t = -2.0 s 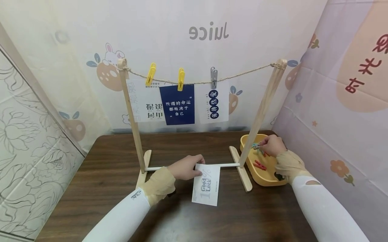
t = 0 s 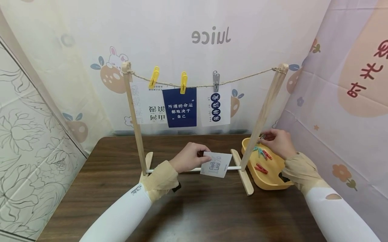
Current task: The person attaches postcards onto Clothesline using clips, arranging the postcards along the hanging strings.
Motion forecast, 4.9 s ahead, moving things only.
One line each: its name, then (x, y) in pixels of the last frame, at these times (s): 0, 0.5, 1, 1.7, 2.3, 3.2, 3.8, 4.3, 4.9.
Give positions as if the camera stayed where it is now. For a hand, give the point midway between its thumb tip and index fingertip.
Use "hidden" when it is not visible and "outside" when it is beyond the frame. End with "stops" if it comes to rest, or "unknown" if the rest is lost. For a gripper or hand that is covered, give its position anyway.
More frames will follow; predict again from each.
white Good Luck postcard: (216, 164) (217, 155) (218, 151) (221, 144) (225, 137) (231, 127) (236, 122) (237, 115) (238, 111)
gray clothespin: (263, 136) (263, 135) (264, 132) (267, 128) (270, 124) (274, 119) (273, 113) (272, 102) (269, 90)
left hand: (217, 159) (218, 150) (219, 145) (222, 139) (226, 132) (232, 121) (238, 115) (239, 108) (240, 105)
right hand: (267, 139) (269, 136) (271, 132) (276, 127) (279, 124) (284, 116) (285, 112) (283, 101) (281, 88)

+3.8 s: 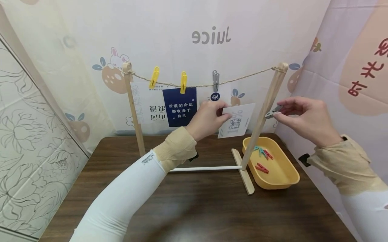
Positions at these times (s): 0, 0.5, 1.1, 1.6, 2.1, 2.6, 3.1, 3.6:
white Good Luck postcard: (236, 121) (237, 114) (238, 111) (241, 106) (243, 104) (244, 102) stops
gray clothespin: (273, 112) (272, 101) (268, 89) (268, 76) (266, 69) (261, 67) (258, 70) (255, 75)
left hand: (238, 114) (239, 107) (239, 104) (241, 101) (245, 97) (247, 96) stops
right hand: (285, 111) (282, 101) (281, 87) (281, 74) (280, 67) (272, 63) (269, 63) (265, 67)

